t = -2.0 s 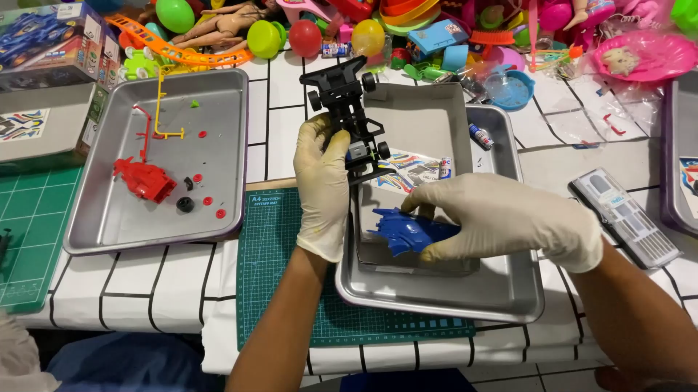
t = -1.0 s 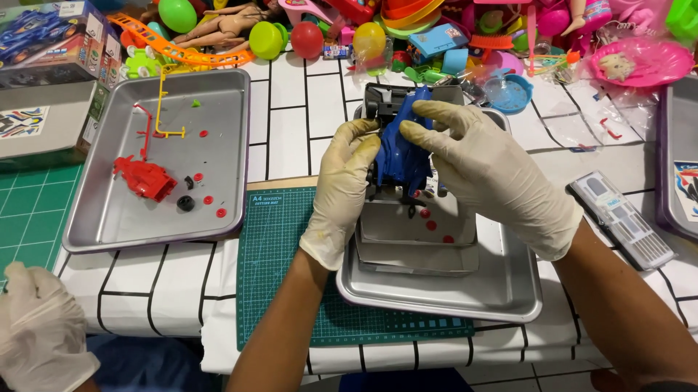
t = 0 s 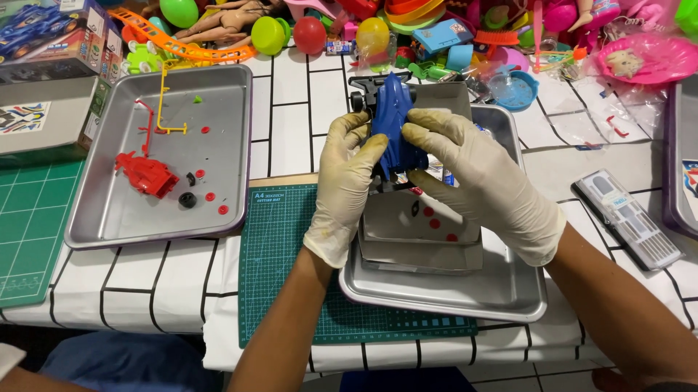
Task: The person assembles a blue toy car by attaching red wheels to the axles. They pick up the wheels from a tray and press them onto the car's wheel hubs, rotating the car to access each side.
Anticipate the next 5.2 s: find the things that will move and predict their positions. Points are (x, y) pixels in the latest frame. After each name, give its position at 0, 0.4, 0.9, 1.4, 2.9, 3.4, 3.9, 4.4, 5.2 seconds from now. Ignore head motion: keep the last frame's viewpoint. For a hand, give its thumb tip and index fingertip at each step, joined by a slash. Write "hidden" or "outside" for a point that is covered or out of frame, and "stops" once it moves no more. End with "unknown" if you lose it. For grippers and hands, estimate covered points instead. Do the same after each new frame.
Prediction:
blue toy car body shell: (396, 127) (389, 128) (385, 130) (383, 128) (380, 126) (379, 126) (379, 126) (379, 126) (356, 119)
black toy car chassis: (388, 133) (388, 133) (385, 135) (383, 134) (381, 132) (380, 132) (380, 131) (380, 131) (356, 123)
left hand: (383, 135)/(370, 116) (387, 137)/(372, 114) (386, 134)/(378, 114) (381, 134)/(373, 116) (387, 133)/(370, 110) (386, 133)/(368, 113) (385, 133)/(367, 112) (386, 133)/(368, 112) (369, 122)/(340, 109)
right hand: (409, 168)/(405, 127) (406, 168)/(402, 128) (404, 173)/(397, 133) (402, 175)/(396, 131) (398, 176)/(398, 132) (399, 177)/(399, 133) (398, 177)/(399, 134) (400, 177)/(399, 132) (425, 202)/(423, 192)

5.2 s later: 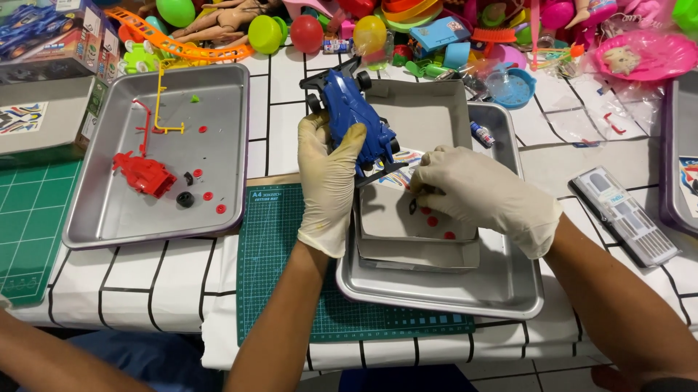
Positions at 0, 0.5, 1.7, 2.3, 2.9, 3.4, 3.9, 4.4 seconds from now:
blue toy car body shell: (354, 118) (348, 116) (335, 116) (331, 118) (340, 122) (339, 121) (342, 123) (346, 122)
black toy car chassis: (354, 122) (348, 120) (335, 120) (332, 122) (339, 127) (338, 125) (341, 127) (345, 127)
small black plastic clip: (412, 206) (409, 206) hidden (355, 157) hidden hidden hidden hidden
left hand: (367, 120)/(338, 108) (364, 114)/(329, 105) (344, 115)/(317, 114) (342, 117)/(317, 117) (356, 115)/(322, 118) (358, 115)/(321, 118) (366, 117)/(328, 115) (370, 118)/(331, 114)
right hand: (423, 200)/(421, 190) (417, 213)/(420, 199) (392, 165)/(400, 127) (377, 152)/(376, 149) (381, 148)/(382, 146) (389, 142)/(382, 141) (390, 134)/(387, 136) (392, 138)/(389, 137)

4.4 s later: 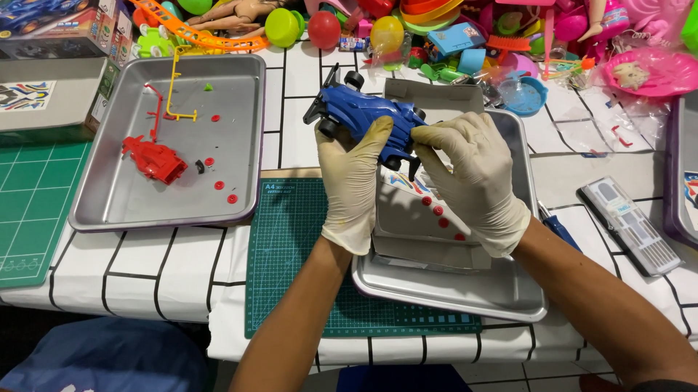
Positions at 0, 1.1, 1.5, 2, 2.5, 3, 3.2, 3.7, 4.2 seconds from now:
left hand: (393, 114)/(351, 109) (398, 119)/(352, 109) (402, 116)/(352, 106) (401, 117)/(351, 106) (400, 119)/(345, 100) (401, 108)/(341, 95) (403, 109)/(345, 94) (390, 110)/(344, 93) (400, 106)/(361, 94)
right hand: (416, 135)/(414, 134) (422, 131)/(416, 139) (425, 132)/(422, 141) (428, 131)/(420, 136) (428, 132)/(430, 132) (433, 127)/(450, 98) (426, 131)/(435, 102) stops

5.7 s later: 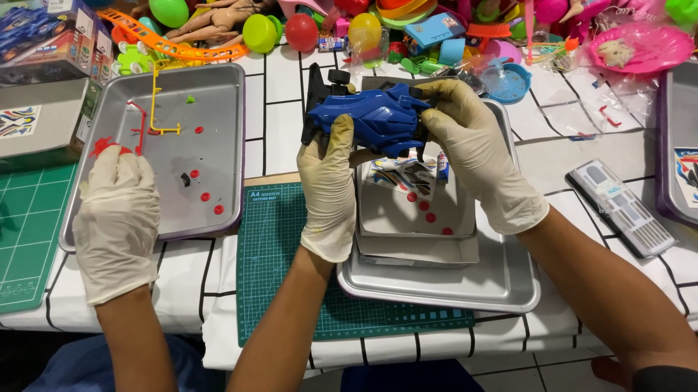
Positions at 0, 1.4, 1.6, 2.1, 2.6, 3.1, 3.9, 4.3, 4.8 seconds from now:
blue toy car body shell: (370, 119) (384, 133) (388, 132) (389, 130) (387, 133) (385, 131) (384, 130) (390, 143) (405, 156)
black toy car chassis: (366, 123) (380, 137) (384, 136) (385, 134) (382, 137) (382, 135) (382, 133) (388, 146) (405, 159)
left hand: (344, 119)/(344, 106) (374, 123)/(371, 112) (377, 125)/(372, 111) (379, 126)/(372, 108) (377, 122)/(357, 112) (401, 132)/(392, 124) (394, 125)/(385, 121) (400, 144)/(356, 105) (412, 159)/(374, 120)
right hand: (426, 112)/(422, 93) (377, 167)/(392, 99) (388, 157)/(398, 100) (383, 156)/(396, 101) (392, 147)/(396, 103) (389, 145)/(400, 96) (390, 148)/(392, 111) (419, 117)/(409, 84) (420, 127)/(419, 121)

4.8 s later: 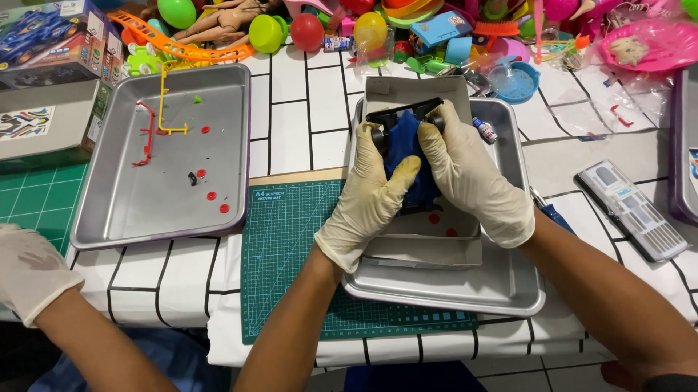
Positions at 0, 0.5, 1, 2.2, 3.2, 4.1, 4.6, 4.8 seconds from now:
blue toy car body shell: (409, 156) (402, 150) (371, 143) (351, 134) (365, 119) (364, 117) (358, 121) (352, 119)
black toy car chassis: (409, 158) (402, 153) (370, 145) (351, 137) (363, 121) (363, 120) (357, 124) (351, 122)
left hand: (416, 159)/(377, 120) (412, 153)/(381, 115) (376, 130)/(342, 100) (355, 126)/(318, 103) (335, 118)/(334, 99) (353, 110)/(340, 93) (365, 108)/(336, 90) (365, 105)/(333, 87)
right hand: (424, 126)/(424, 120) (426, 124)/(416, 119) (414, 151)/(388, 102) (398, 153)/(396, 122) (400, 145)/(396, 107) (400, 145)/(394, 111) (403, 142)/(393, 111) (392, 156)/(401, 100)

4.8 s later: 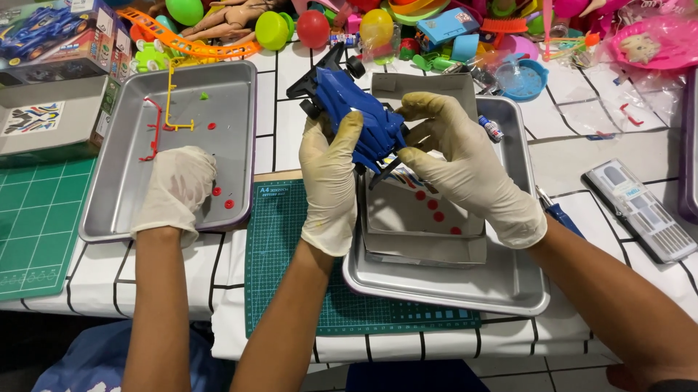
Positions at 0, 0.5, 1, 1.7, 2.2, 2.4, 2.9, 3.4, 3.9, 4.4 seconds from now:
blue toy car body shell: (358, 117) (368, 119) (367, 120) (385, 128) (385, 128) (380, 125) (368, 121) (376, 123) (379, 124) (364, 121)
black toy car chassis: (357, 120) (366, 122) (365, 123) (385, 130) (385, 130) (380, 127) (367, 123) (375, 126) (378, 126) (362, 123)
left hand: (371, 103)/(338, 85) (382, 108)/(345, 86) (382, 111)/(343, 88) (401, 132)/(373, 106) (406, 128)/(378, 105) (401, 124)/(372, 102) (381, 119)/(351, 98) (402, 128)/(371, 105) (401, 129)/(374, 107) (376, 119)/(346, 96)
right hand: (397, 154)/(407, 98) (400, 152)/(405, 103) (400, 152)/(405, 106) (394, 150)/(403, 112) (392, 149)/(402, 118) (396, 138)/(404, 104) (432, 125)/(435, 112) (432, 138)/(436, 126) (436, 134)/(438, 122) (424, 203)/(421, 187)

